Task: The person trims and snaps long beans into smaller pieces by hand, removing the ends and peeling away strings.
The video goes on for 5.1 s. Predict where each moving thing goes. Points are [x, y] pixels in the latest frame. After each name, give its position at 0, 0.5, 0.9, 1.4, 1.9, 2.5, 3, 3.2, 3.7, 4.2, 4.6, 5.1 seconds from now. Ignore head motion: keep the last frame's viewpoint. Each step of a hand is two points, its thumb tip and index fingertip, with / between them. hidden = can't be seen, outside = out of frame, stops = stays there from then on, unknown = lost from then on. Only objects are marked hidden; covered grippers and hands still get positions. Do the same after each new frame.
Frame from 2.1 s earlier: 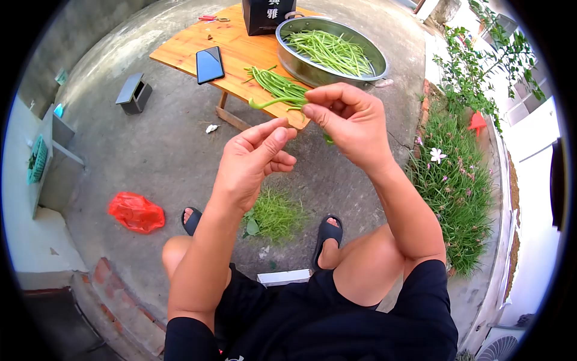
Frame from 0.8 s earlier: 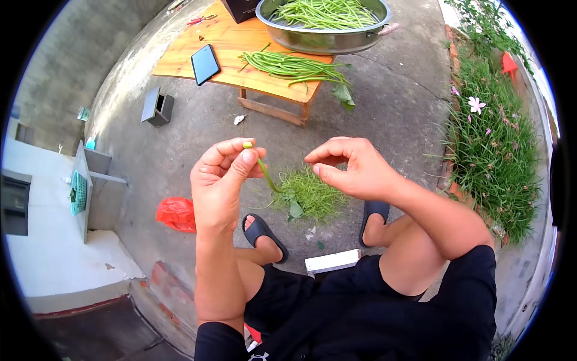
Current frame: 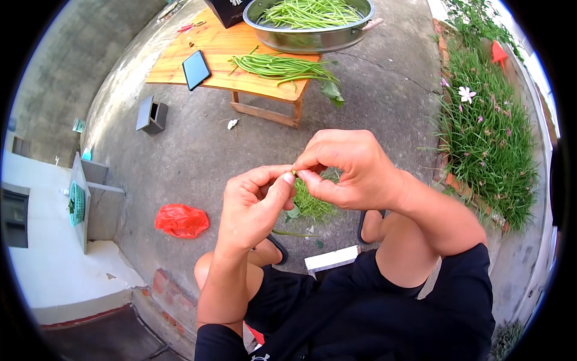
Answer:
long green bean: [288, 194] [301, 167] [292, 155] [306, 164] [297, 186] [279, 156] [261, 158] [251, 160] [235, 160] [220, 151] [185, 139] [250, 153]
left hand: [290, 178]/[298, 172] [297, 173]/[302, 161] [290, 164]/[287, 141] [295, 166]/[296, 147] [290, 158]/[296, 139] [249, 143]/[261, 132] [215, 138]/[221, 124] [204, 135]/[210, 124] [178, 134]/[182, 124] [153, 138]/[156, 129] [135, 147]/[136, 140] [211, 139]/[217, 128]
right hand: [309, 175]/[307, 170] [308, 165]/[315, 160] [299, 148]/[295, 155] [304, 150]/[305, 162] [302, 149]/[303, 154] [300, 169]/[307, 162] [308, 187]/[309, 179] [312, 197]/[312, 190] [323, 209]/[321, 201] [345, 198]/[348, 190] [354, 190]/[359, 180] [319, 172]/[330, 171]

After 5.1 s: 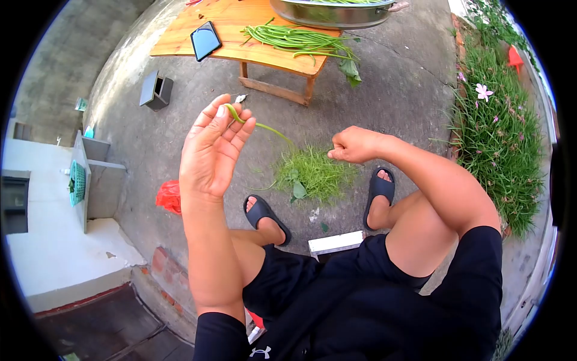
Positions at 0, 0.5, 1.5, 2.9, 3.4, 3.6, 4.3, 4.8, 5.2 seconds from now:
long green bean: [264, 127] [309, 147] [314, 137] [319, 142] [315, 132] [313, 130] [268, 128] [258, 126] [247, 127]
left hand: [220, 110]/[227, 98] [297, 130]/[302, 126] [303, 136]/[302, 123] [307, 135]/[310, 129] [291, 123]/[295, 121] [280, 117]/[286, 115] [199, 103]/[204, 101] [161, 113]/[165, 107] [140, 123]/[144, 120]
right hand: [334, 153]/[344, 153] [314, 136]/[309, 132] [321, 125]/[316, 131] [316, 137]/[323, 141] [323, 133]/[323, 133] [324, 133]/[325, 134] [331, 156]/[339, 151] [352, 150]/[358, 146] [363, 156]/[369, 150]

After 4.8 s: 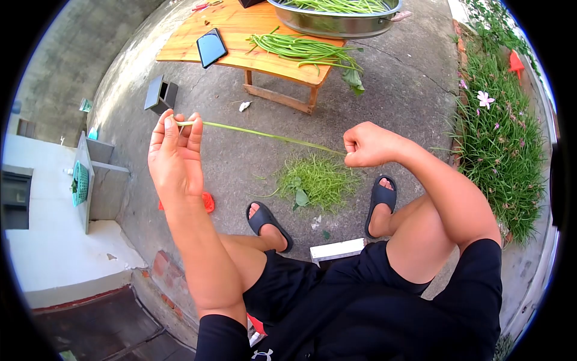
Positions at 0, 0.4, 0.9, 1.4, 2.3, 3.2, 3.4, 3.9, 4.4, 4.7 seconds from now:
long green bean: [263, 134] [252, 135] [205, 133] [304, 155] [316, 145] [320, 146] [318, 148] [303, 147] [271, 143] [258, 144]
left hand: [168, 119]/[173, 114] [147, 128]/[151, 126] [168, 123]/[170, 118] [298, 140]/[296, 134] [310, 147]/[310, 138] [314, 145]/[317, 134] [313, 144]/[314, 134] [276, 127]/[279, 118] [230, 114]/[232, 105] [197, 115]/[199, 106]
right hand: [354, 159]/[360, 155] [366, 164]/[371, 158] [352, 157]/[358, 154] [319, 138]/[316, 138] [322, 144]/[320, 143] [323, 144]/[327, 147] [322, 145]/[326, 148] [324, 154]/[328, 154] [337, 185]/[339, 175] [357, 182]/[357, 175]

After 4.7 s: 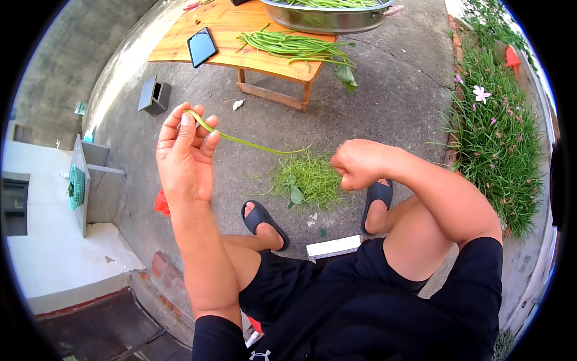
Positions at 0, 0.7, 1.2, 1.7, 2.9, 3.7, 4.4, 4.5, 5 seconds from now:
long green bean: [247, 144] [254, 140] [297, 141] [271, 124] [285, 135] [263, 141] [232, 147] [228, 148] [218, 152]
left hand: [185, 117]/[187, 107] [238, 125]/[239, 113] [291, 145]/[290, 135] [290, 142]/[293, 140] [272, 128]/[271, 116] [229, 116]/[227, 106] [192, 117]/[189, 104] [188, 118]/[186, 105] [167, 124]/[165, 109]
right hand: [350, 180]/[351, 173] [331, 150]/[330, 152] [309, 144]/[308, 144] [309, 146]/[307, 148] [308, 143]/[308, 143] [315, 180]/[321, 170] [337, 192]/[337, 185] [340, 190]/[339, 185] [353, 183]/[349, 176]

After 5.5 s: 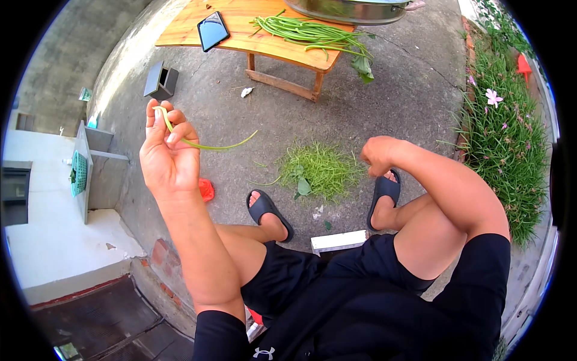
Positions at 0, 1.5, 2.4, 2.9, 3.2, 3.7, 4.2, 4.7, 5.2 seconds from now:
long green bean: [198, 146] [289, 144] [301, 149] [320, 136] [318, 141] [324, 135] [318, 138] [294, 122] [262, 117]
left hand: [157, 115]/[154, 102] [314, 149]/[312, 134] [320, 153]/[315, 152] [320, 138]/[319, 132] [315, 134]/[316, 123] [323, 135]/[320, 130] [310, 127]/[313, 126] [274, 106]/[278, 104] [221, 98]/[229, 90]
right hand: [374, 172]/[375, 165] [331, 148]/[322, 143] [335, 152]/[334, 146] [326, 133]/[328, 132] [326, 130]/[325, 130] [330, 136]/[333, 133] [338, 145]/[344, 139] [354, 175]/[357, 166] [353, 193]/[353, 184]

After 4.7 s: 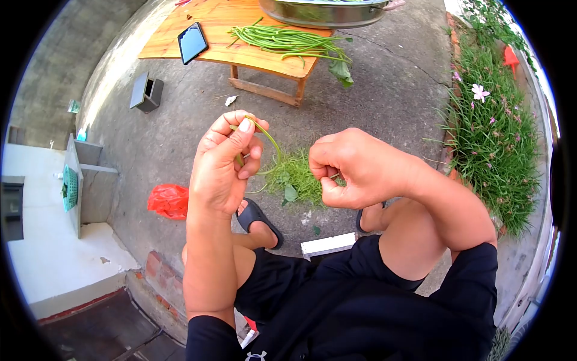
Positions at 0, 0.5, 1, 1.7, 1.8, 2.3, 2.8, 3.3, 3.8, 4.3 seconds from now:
long green bean: [268, 136] [236, 132] [264, 145] [255, 119] [257, 134] hidden hidden hidden hidden hidden
long green bean: hidden hidden hidden hidden hidden hidden [293, 54] [323, 66] [281, 146] [283, 195]
left hand: [247, 122]/[251, 119] [195, 116]/[203, 108] [242, 121]/[247, 117] [224, 113]/[228, 108] [215, 112]/[220, 107] [216, 116]/[218, 106] [228, 112]/[230, 104] [250, 116]/[255, 105] [268, 120]/[278, 107] [294, 142]/[298, 129]
right hand: [331, 186]/[334, 176] [335, 200]/[335, 192] [289, 167]/[304, 158] [263, 135]/[262, 137] [268, 89]/[267, 96] outside [309, 59]/[309, 54] [315, 51]/[316, 52] [282, 136]/[289, 146] [308, 131]/[306, 122]

